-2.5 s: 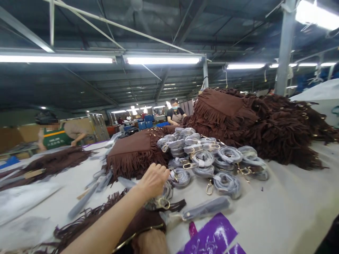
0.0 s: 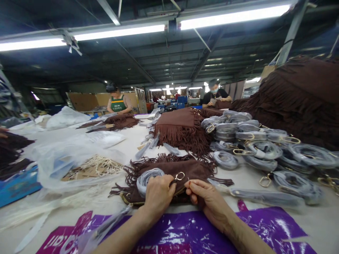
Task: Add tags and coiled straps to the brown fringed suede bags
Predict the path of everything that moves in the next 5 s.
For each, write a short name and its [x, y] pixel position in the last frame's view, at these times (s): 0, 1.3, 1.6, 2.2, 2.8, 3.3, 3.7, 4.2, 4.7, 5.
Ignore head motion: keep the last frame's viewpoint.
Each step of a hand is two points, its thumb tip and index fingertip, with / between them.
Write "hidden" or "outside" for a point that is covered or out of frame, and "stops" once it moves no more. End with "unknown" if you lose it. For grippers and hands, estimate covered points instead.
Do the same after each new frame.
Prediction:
coiled strap in clear wrap with gold clasp: [150, 182] [160, 182] [159, 182] [159, 179] [160, 180] stops
left hand: [174, 183]/[173, 185] [181, 188]/[184, 192] [181, 186]/[184, 190] [182, 170]/[183, 175] [186, 180]/[186, 185] [189, 192]/[190, 192] [188, 190]/[190, 196] stops
right hand: [188, 185]/[184, 187] [184, 193]/[184, 190] [184, 194]/[184, 190] [200, 179]/[197, 182] [196, 180]/[196, 186] [191, 187]/[190, 193] [192, 184]/[194, 191] [197, 183]/[200, 187] [194, 186]/[194, 193] [193, 187]/[195, 195]

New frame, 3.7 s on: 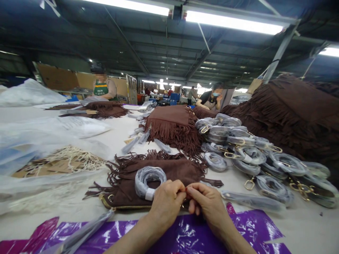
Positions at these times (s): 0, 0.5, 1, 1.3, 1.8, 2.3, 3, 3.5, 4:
right hand: [186, 186]/[186, 193] [191, 186]/[193, 189] [188, 189]/[187, 195] stops

